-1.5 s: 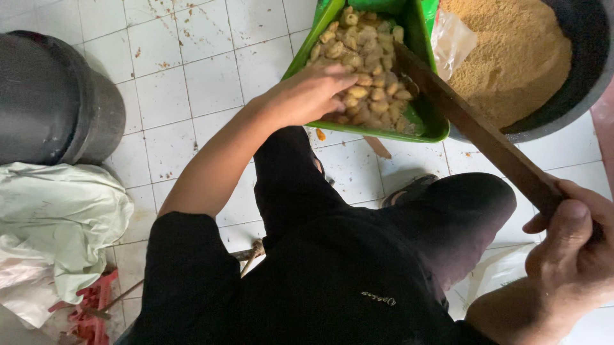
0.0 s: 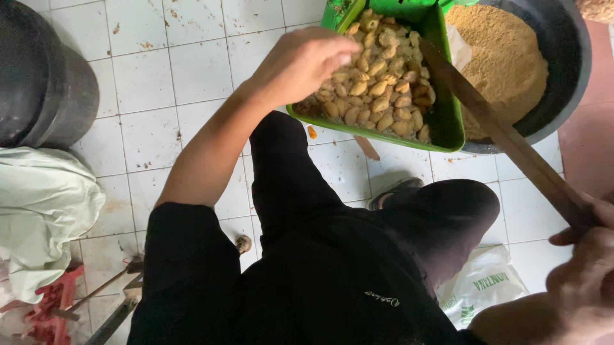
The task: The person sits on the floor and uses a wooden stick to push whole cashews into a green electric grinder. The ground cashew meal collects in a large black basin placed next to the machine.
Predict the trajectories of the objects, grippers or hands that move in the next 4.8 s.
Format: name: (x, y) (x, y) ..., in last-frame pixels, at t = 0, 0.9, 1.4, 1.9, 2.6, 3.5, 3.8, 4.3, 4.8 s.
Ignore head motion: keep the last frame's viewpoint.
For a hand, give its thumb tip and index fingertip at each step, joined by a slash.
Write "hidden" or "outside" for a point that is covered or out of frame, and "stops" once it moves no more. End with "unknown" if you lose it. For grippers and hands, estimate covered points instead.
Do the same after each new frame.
flat wooden stick: (501, 134) (458, 91) (442, 82) (471, 101) (448, 94) stops
left hand: (350, 62)/(356, 53) (356, 32)/(375, 47) (361, 37)/(391, 45) (367, 32)/(390, 40) (404, 2)/(446, 7) outside outside (610, 206)/(586, 198) (364, 193)/(381, 191)
right hand: (587, 220)/(571, 198) (470, 132)/(478, 124) (447, 137)/(454, 122) (504, 166)/(521, 160) (489, 188)/(532, 141) outside outside outside (483, 203)/(494, 204)

